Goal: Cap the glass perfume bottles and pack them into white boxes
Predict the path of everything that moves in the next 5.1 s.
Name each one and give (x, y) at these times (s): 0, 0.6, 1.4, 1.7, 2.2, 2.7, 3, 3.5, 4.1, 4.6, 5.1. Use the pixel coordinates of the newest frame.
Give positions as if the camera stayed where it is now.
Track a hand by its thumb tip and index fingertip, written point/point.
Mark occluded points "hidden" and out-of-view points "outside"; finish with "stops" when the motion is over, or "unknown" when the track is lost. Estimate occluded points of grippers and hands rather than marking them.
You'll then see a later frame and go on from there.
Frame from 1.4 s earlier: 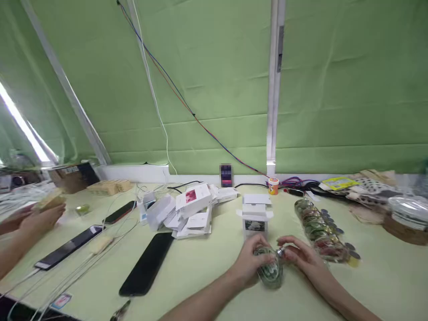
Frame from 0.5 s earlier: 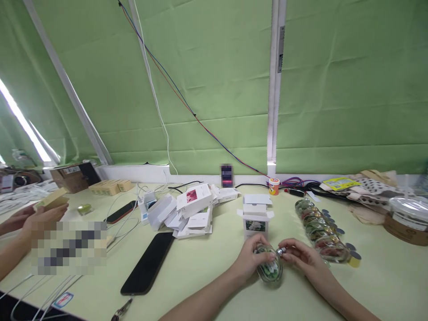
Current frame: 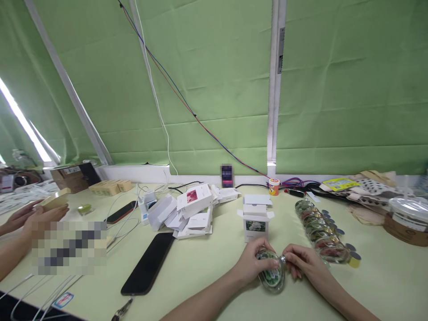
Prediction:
right hand: (282, 251)/(284, 263) (282, 253)/(282, 260) (283, 253)/(283, 260) (284, 249)/(284, 262) (284, 251)/(280, 255) (284, 249)/(280, 251) (284, 250)/(282, 256) (285, 252)/(280, 253) (282, 252)/(284, 260) (281, 253)/(283, 264) (281, 253)/(283, 266)

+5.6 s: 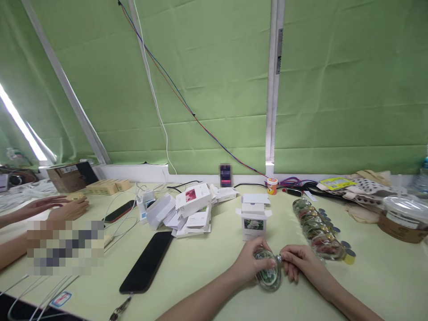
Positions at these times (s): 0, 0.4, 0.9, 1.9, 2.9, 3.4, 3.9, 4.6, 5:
glass perfume bottle with green pattern: (267, 270) (268, 267) (268, 269) (267, 263) (269, 268) (271, 270) (276, 260) (278, 260) (288, 270)
silver bottle cap: hidden hidden hidden hidden (322, 262) hidden hidden (295, 246) (293, 249)
left hand: (279, 265)/(268, 255) (279, 258)/(267, 250) (280, 262)/(269, 253) (278, 256)/(267, 249) (281, 261)/(269, 253) (283, 266)/(272, 255) (285, 269)/(266, 249) (287, 271)/(271, 254) (297, 284)/(280, 263)
right hand: (278, 251)/(281, 266) (283, 244)/(282, 265) (279, 252)/(278, 257) (283, 242)/(284, 248) (281, 247)/(280, 264) (280, 252)/(278, 258) (302, 247)/(308, 250) (300, 249)/(292, 242) (301, 249)/(292, 239)

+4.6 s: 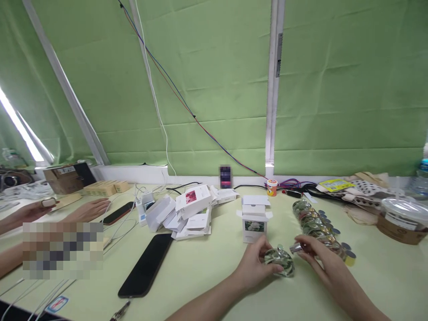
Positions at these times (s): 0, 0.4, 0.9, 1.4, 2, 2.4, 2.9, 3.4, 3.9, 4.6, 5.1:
glass perfume bottle with green pattern: (280, 262) (290, 272) (287, 268) (287, 266) (285, 264) (288, 273) (305, 229) (283, 235) (274, 240) (270, 243) hidden
silver bottle cap: (296, 248) (295, 251) (287, 260) (288, 258) (287, 258) (292, 264) (323, 228) (304, 240) hidden hidden hidden
white box with green flower picture: (254, 226) (254, 226) (254, 226) (254, 226) (254, 226) (254, 226) (261, 227) (269, 237) (271, 243) (271, 247) (274, 248)
left hand: (289, 273)/(272, 255) (299, 286)/(281, 265) (298, 285)/(281, 260) (295, 283)/(278, 260) (294, 280)/(277, 258) (254, 237)/(249, 226) (250, 236)/(252, 223) (257, 244)/(268, 231) (256, 246)/(267, 234) (257, 249)/(261, 234) (258, 251)/(263, 234)
right hand: (301, 251)/(294, 243) (302, 251)/(293, 240) (290, 278)/(281, 250) (291, 273)/(284, 248) (288, 271)/(279, 247) (295, 272)/(285, 246) (314, 235)/(312, 220) (302, 243)/(301, 236) (293, 246)/(283, 242) (285, 249)/(273, 242) (278, 257)/(267, 241)

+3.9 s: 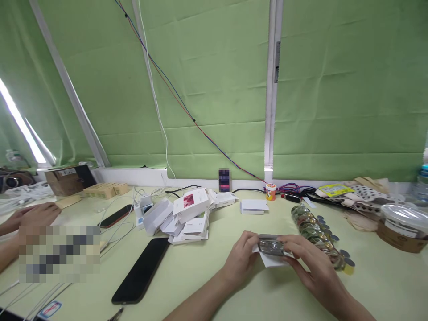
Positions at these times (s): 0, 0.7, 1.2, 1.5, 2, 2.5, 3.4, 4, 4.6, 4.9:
white box with green flower picture: (269, 250) (269, 254) (271, 255) (264, 241) (270, 242) (270, 243) (269, 252) stops
left hand: (253, 252)/(264, 240) (254, 256)/(258, 240) (255, 258)/(260, 240) (261, 247)/(254, 228) (264, 256)/(264, 241) (262, 255)/(267, 240) (263, 257)/(267, 245) (248, 235)/(256, 232) (266, 250)/(264, 237) (268, 252)/(263, 239)
right hand: (290, 253)/(280, 249) (282, 256)/(270, 249) (275, 264)/(264, 248) (286, 258)/(274, 235) (280, 253)/(279, 229) (281, 251)/(275, 235) (293, 242)/(281, 240) (289, 245)/(278, 242) (287, 245)/(279, 240) (286, 246)/(276, 238)

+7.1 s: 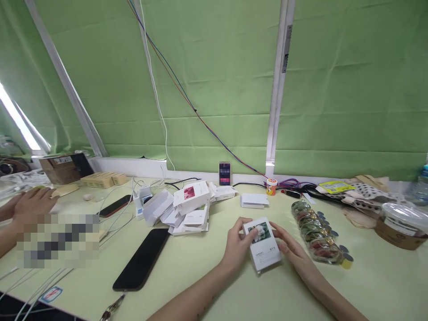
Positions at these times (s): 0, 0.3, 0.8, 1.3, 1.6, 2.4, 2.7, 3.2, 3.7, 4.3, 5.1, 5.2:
white box with green flower picture: (263, 243) (260, 240) (267, 229) (267, 230) (266, 232) (268, 241) (268, 241) (263, 229) (256, 205) (258, 200) stops
white box with pink flower picture: (192, 195) (192, 195) (192, 195) (192, 195) (192, 195) (192, 195) (192, 195) (192, 195) (192, 195) (195, 191) (259, 229) (265, 234)
left hand: (260, 229)/(256, 225) (252, 222)/(250, 226) (266, 262)/(251, 208) (264, 252)/(250, 212) (264, 250)/(250, 217) (257, 247)/(261, 222) (258, 244)/(262, 225) (252, 233)/(256, 213) (243, 214)/(242, 195) (200, 201)/(196, 176) (270, 244)/(246, 212) (264, 238)/(250, 214)
right hand: (280, 239)/(270, 223) (270, 248)/(264, 229) (279, 242)/(276, 221) (280, 241)/(272, 222) (283, 238)/(272, 225) (271, 248)/(266, 234) (278, 242)/(273, 222) (271, 241)/(277, 215) (257, 209)/(259, 203) (264, 224)/(265, 217) (263, 251)/(264, 226) (265, 246)/(265, 225)

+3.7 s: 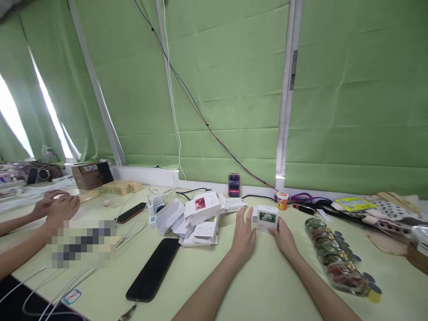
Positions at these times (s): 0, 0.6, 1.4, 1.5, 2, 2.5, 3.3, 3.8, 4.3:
white box with pink flower picture: (202, 207) (208, 201) (272, 245) (278, 251) (284, 266) (287, 260) (281, 250) (287, 258) (269, 244)
left hand: (254, 228)/(253, 208) (211, 212)/(208, 187) (284, 263)/(258, 226) (277, 255)/(262, 228) (279, 259)/(266, 231) (281, 260)/(271, 238) (269, 255)/(276, 239) (268, 257)/(284, 248) (258, 242)/(265, 246)
right hand: (269, 223)/(270, 217) (276, 240)/(278, 233) (277, 270)/(277, 242) (279, 264)/(279, 242) (297, 252)/(296, 235) (299, 249)/(303, 231) (302, 254)/(305, 239) (306, 254)/(298, 255) (294, 263)/(287, 269)

